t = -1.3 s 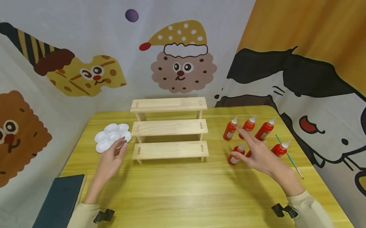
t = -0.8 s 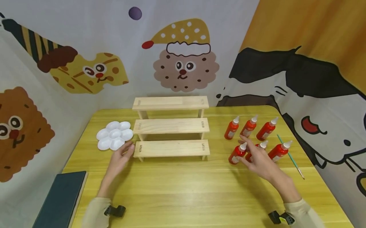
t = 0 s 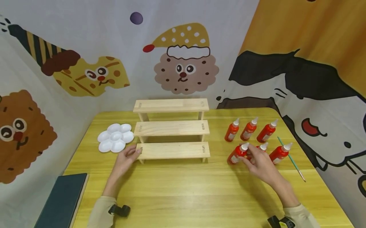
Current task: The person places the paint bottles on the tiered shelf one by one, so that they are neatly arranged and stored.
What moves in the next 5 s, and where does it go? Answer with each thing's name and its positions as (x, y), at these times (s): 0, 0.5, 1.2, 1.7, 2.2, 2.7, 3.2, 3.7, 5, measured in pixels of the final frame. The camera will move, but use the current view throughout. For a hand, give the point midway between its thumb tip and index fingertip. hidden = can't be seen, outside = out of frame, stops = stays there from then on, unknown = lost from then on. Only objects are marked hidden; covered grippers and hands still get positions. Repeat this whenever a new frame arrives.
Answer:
red paint bottle with white nozzle: (237, 155) (234, 140) (213, 116) (190, 100) (165, 95) (150, 95) (144, 94) stops
right hand: (242, 156) (237, 141) (216, 113) (190, 96) (163, 90) (148, 89) (140, 89) (149, 85) (222, 97)

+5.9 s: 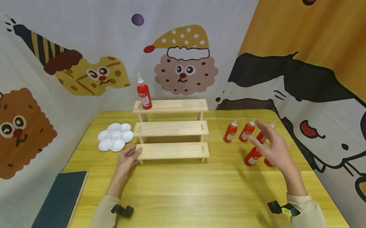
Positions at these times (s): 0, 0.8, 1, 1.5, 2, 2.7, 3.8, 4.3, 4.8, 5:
red paint bottle with white nozzle: (253, 156) (255, 156) (255, 156) (253, 148) (245, 137) (211, 116) (172, 92) (169, 94) stops
right hand: (254, 129) (258, 153) (259, 154) (258, 146) (250, 135) (214, 111) (172, 85) (168, 87) (181, 87) (191, 87)

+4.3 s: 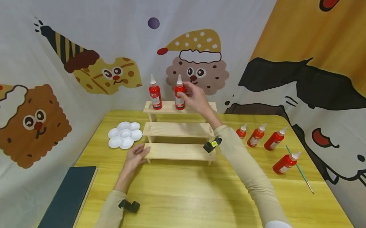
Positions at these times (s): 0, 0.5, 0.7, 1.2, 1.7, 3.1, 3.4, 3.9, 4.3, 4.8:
red paint bottle with white nozzle: (285, 163) (285, 163) (285, 163) (285, 163) (285, 163) (285, 163) (285, 163) (291, 166) (289, 166) (290, 157)
right hand: (179, 89) (192, 89) (202, 89) (227, 93) (250, 101) (292, 144) (294, 154) (290, 161) (290, 162) (293, 153)

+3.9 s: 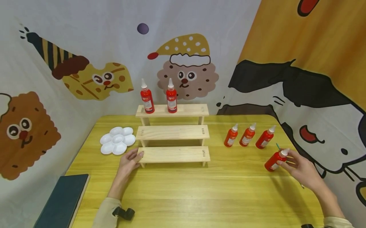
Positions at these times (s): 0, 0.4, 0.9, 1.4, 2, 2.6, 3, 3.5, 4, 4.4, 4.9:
red paint bottle with white nozzle: (276, 161) (275, 161) (275, 153) (271, 139) (261, 121) (241, 107) (226, 100) (207, 98) (196, 97) stops
right hand: (280, 158) (280, 159) (282, 151) (276, 138) (268, 117) (247, 101) (231, 94) (210, 92) (197, 92) (198, 93) (222, 95)

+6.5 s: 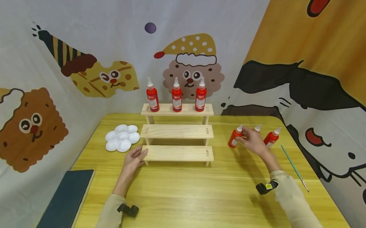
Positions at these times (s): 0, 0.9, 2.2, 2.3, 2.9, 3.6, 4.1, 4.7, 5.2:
orange-red paint bottle with white nozzle: (235, 137) (237, 134) (205, 123) (197, 122) (168, 121) (150, 120) stops
right hand: (238, 134) (241, 131) (208, 120) (200, 119) (169, 116) (149, 115) (150, 115) (171, 115) (194, 116)

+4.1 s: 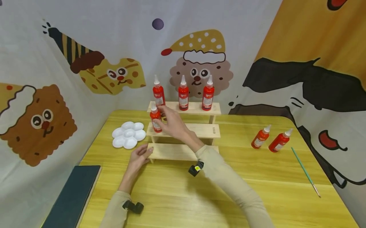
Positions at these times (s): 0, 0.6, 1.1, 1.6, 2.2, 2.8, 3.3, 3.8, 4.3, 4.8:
orange-red paint bottle with white nozzle: (261, 138) (261, 138) (261, 138) (261, 138) (261, 138) (261, 138) (263, 140) (262, 139) (264, 132) (262, 126)
right hand: (156, 113) (177, 114) (201, 115) (226, 114) (257, 114) (270, 125) (267, 133) (266, 133) (266, 128) (263, 122)

